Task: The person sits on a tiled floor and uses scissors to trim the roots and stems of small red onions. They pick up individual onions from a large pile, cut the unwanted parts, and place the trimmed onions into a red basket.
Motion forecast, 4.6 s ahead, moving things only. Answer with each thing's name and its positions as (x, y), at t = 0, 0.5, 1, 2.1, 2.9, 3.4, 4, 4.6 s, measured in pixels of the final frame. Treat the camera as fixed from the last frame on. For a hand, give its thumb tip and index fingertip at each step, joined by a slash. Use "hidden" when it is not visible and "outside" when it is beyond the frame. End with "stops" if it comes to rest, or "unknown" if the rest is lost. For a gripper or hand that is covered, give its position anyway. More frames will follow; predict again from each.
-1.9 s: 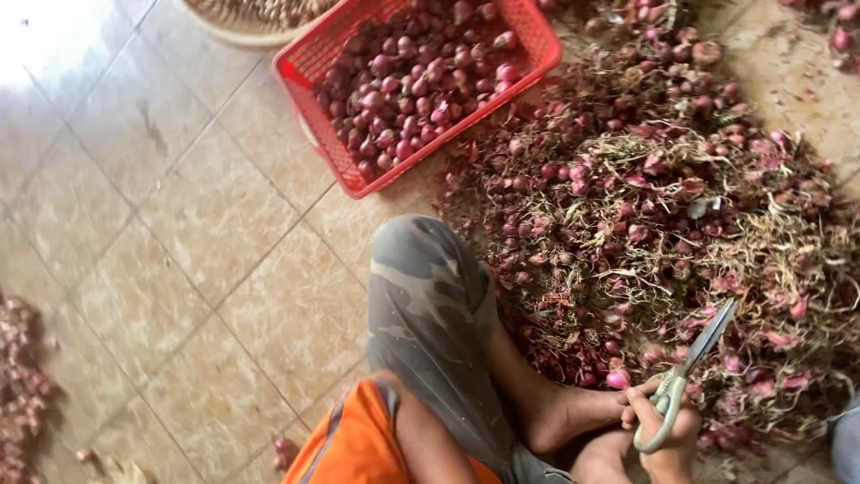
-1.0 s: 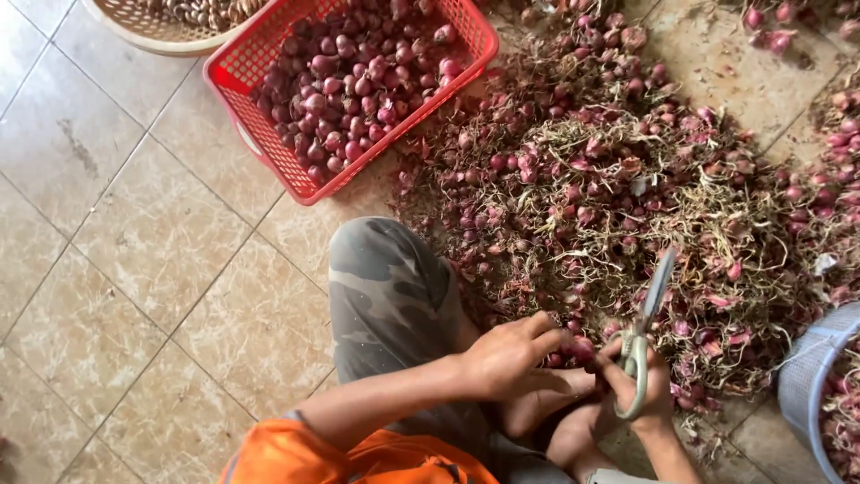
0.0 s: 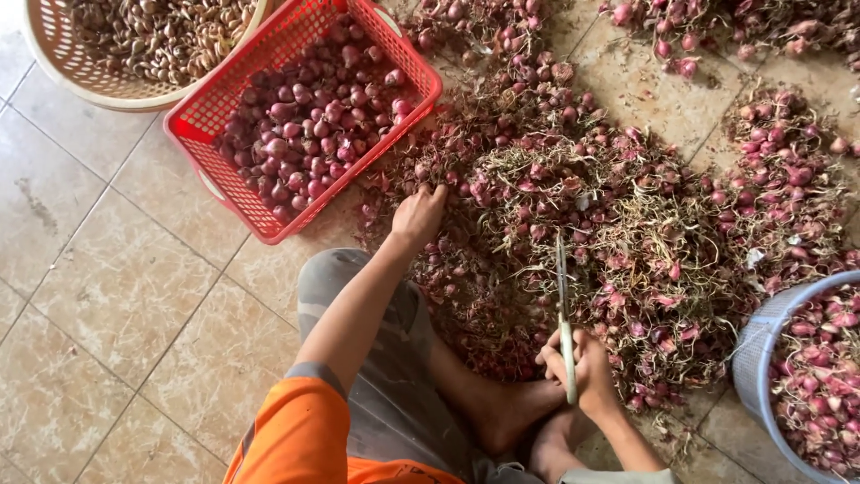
scissors with pale green handles: (564, 323) (558, 324) (546, 333) (579, 327) (540, 359) (534, 350) (577, 330) (583, 334)
small red onion: (433, 186) (447, 202) (480, 280) (546, 345) (484, 272) (503, 297) (528, 343) (532, 353)
left hand: (430, 202)/(439, 195) (458, 214)/(451, 192) (482, 273)/(487, 272) (550, 344)/(551, 332) (482, 275)/(472, 262) (507, 305)/(500, 282) (529, 327)/(528, 333) (534, 338)/(530, 345)
right hand: (544, 352)/(544, 354) (541, 352)/(543, 354) (531, 356)/(537, 364) (549, 334)/(559, 333) (538, 379)/(534, 387) (552, 360)/(529, 366) (537, 362)/(564, 354) (546, 360)/(559, 361)

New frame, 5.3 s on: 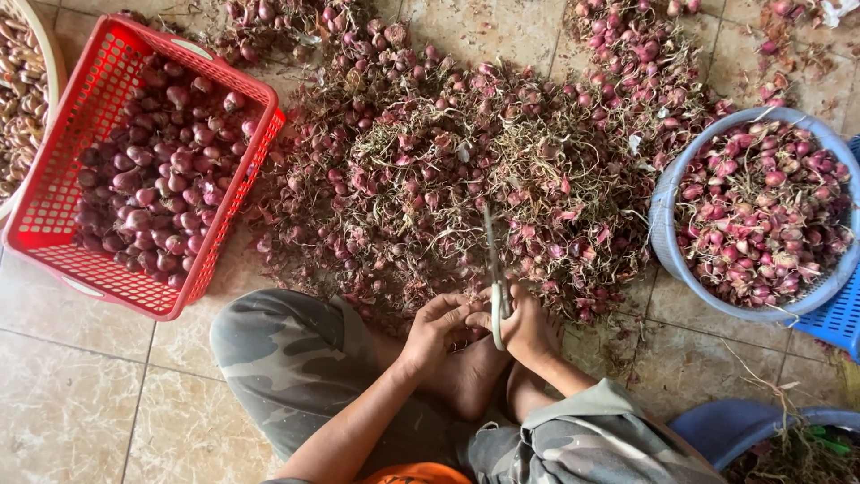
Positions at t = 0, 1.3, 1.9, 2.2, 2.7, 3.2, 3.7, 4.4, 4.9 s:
scissors with pale green handles: (496, 281) (474, 323) (481, 314) (481, 314) (478, 312) (475, 314) (473, 317) (486, 297) (521, 282)
small red onion: (473, 312) (417, 292) (213, 234) hidden hidden hidden hidden hidden hidden
small red onion: hidden hidden hidden hidden hidden (392, 263) (387, 273) (464, 303) (473, 310)
left hand: (467, 305)/(468, 302) (420, 285)/(421, 284) (231, 233)/(248, 232) (267, 223)/(288, 229) (372, 256)/(377, 255) (391, 258)/(381, 274) (392, 263)/(388, 272) (470, 288)/(472, 287) (419, 273)/(422, 268)
right hand: (469, 319)/(488, 301) (473, 347)/(476, 340) (493, 330)/(481, 334) (490, 328)/(480, 335) (491, 328)/(481, 334) (477, 337)/(476, 338) (477, 343)/(473, 338) (466, 305)/(480, 310) (492, 307)/(511, 305)

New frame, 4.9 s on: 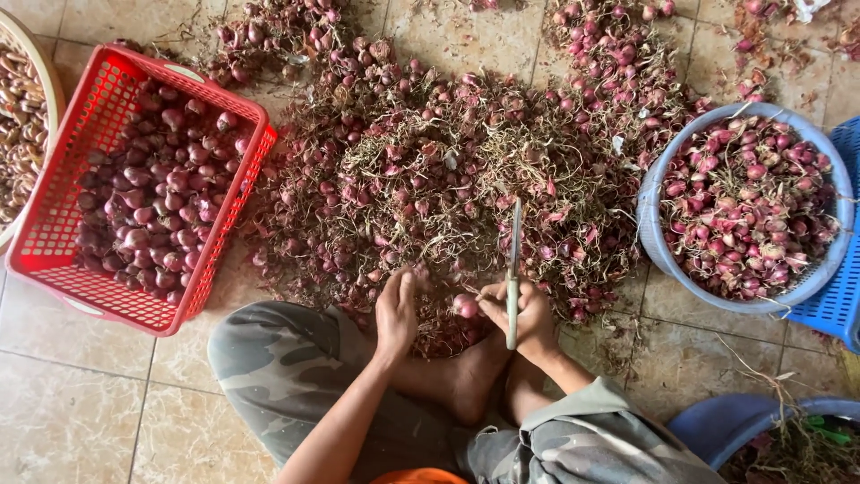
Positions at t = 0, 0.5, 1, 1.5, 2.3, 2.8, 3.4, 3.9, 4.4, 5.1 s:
scissors with pale green handles: (512, 277) (502, 284) (524, 274) (473, 323) (482, 311) (482, 310) (487, 299) (496, 293) (502, 293) (477, 329)
small red onion: (466, 307) (466, 310) (447, 300) (395, 281) hidden hidden hidden hidden hidden hidden
small red onion: hidden hidden hidden hidden hidden hidden (435, 291) (466, 321) (472, 325) (397, 283)
left hand: (412, 273)/(415, 269) (475, 311)/(472, 299) (462, 309)/(454, 292) (408, 287)/(392, 271) (336, 265)/(334, 260) (353, 268)/(353, 271) (436, 285)/(438, 286) (441, 288)/(435, 284) (471, 319)/(471, 305) (398, 282)/(398, 277)
right hand: (485, 303)/(504, 300) (476, 309)/(491, 307) (493, 293)/(508, 296) (491, 338)/(480, 344) (487, 331)/(495, 338) (486, 331)/(487, 340) (466, 333)/(487, 325) (479, 322)/(485, 317) (478, 319)/(486, 320) (478, 342)/(476, 349)

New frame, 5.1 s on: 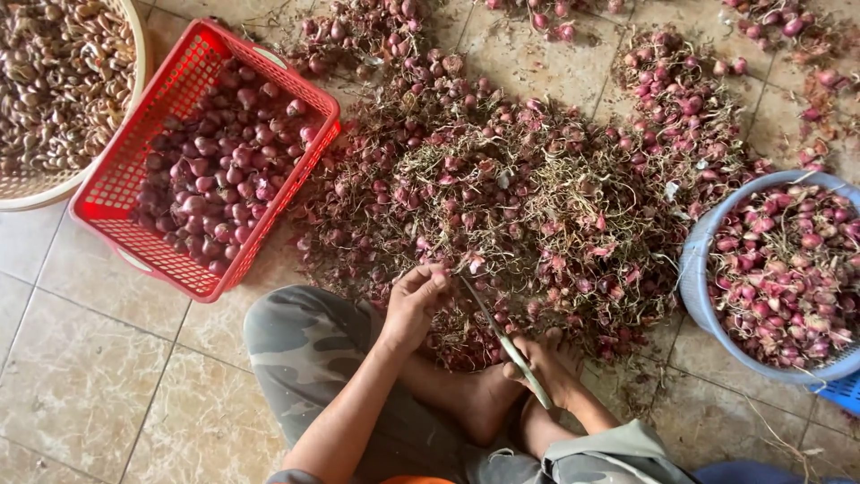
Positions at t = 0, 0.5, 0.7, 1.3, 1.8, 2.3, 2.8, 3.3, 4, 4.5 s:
scissors with pale green handles: (505, 340) (514, 327) (515, 331) (517, 335) (507, 335) (508, 331) (513, 328) (500, 320) (502, 325) (528, 337)
small red onion: (441, 280) (438, 288) (367, 255) hidden hidden hidden hidden hidden hidden hidden
tiny red onion: hidden hidden hidden hidden (385, 241) (401, 256) (421, 260) hidden hidden hidden
left hand: (443, 279)/(443, 274) (449, 289)/(445, 288) (376, 256)/(379, 252) (330, 252)/(335, 249) (379, 238)/(388, 235) (401, 249)/(405, 252) (422, 256)/(425, 261) (678, 259)/(672, 247) (535, 209)/(529, 200) (364, 252)/(356, 256)
right hand: (505, 353)/(502, 360) (522, 338)/(513, 360) (513, 348)/(515, 362) (532, 337)/(515, 352) (510, 352)/(510, 365) (512, 347)/(512, 359) (508, 346)/(506, 354) (537, 313)/(537, 324) (557, 354)/(552, 369) (521, 347)/(522, 369)

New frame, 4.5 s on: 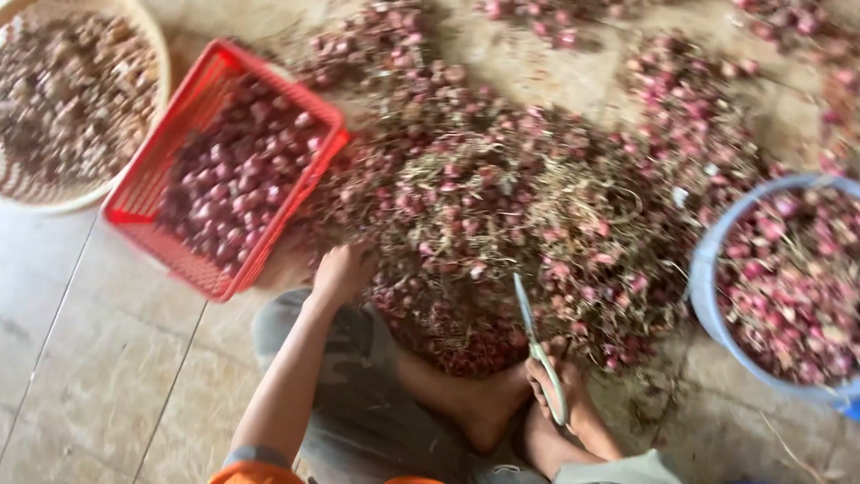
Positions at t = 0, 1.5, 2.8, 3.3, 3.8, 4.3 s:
scissors with pale green handles: (535, 347) (546, 346) (526, 348) (503, 351) (512, 341) (527, 320)
small red onion: hidden hidden (405, 268) (439, 305) (451, 314) (505, 356)
left hand: (372, 260)/(365, 263) (403, 275)/(414, 264) (403, 256)/(416, 282) (454, 316)/(442, 292) (464, 328)/(456, 306) (502, 372)/(512, 332)
right hand: (528, 358)/(528, 380) (542, 360)/(536, 375) (542, 353)/(526, 375) (507, 361)/(508, 376) (509, 348)/(517, 359) (500, 363)/(515, 343)

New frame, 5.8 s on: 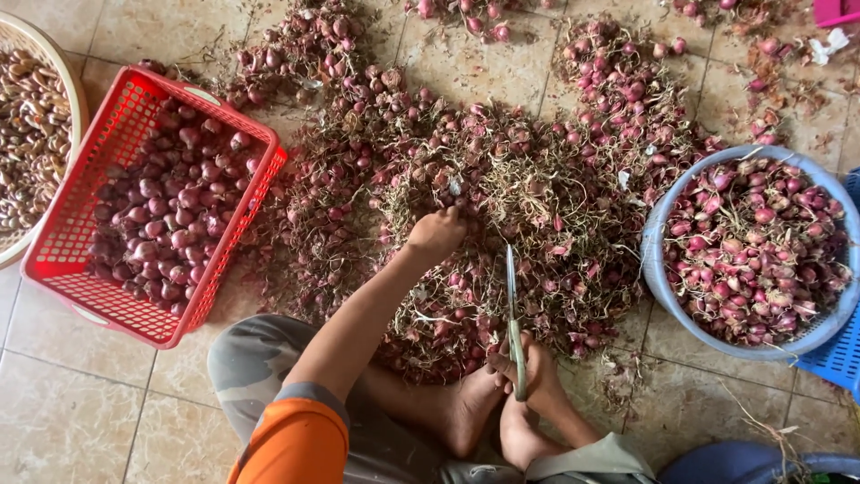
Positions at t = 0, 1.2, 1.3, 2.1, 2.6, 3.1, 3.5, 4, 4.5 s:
scissors with pale green handles: (513, 323) (490, 337) (491, 335) (500, 337) (496, 342) (490, 345) (483, 350) stops
left hand: (444, 235)/(462, 219) (438, 309)/(436, 299) (419, 301)/(418, 294) (422, 248)/(444, 240) (371, 233)/(379, 229) (415, 288)/(415, 261) (406, 278)/(412, 272) (406, 294)/(409, 264) (426, 303)/(419, 270)
right hand: (488, 357)/(498, 356) (501, 344)/(487, 358) (507, 339)/(496, 359) (499, 360)/(497, 366) (494, 362)/(493, 370) (504, 349)/(497, 372) (500, 352)/(486, 381) (497, 354)/(487, 374) (488, 366)/(486, 376)

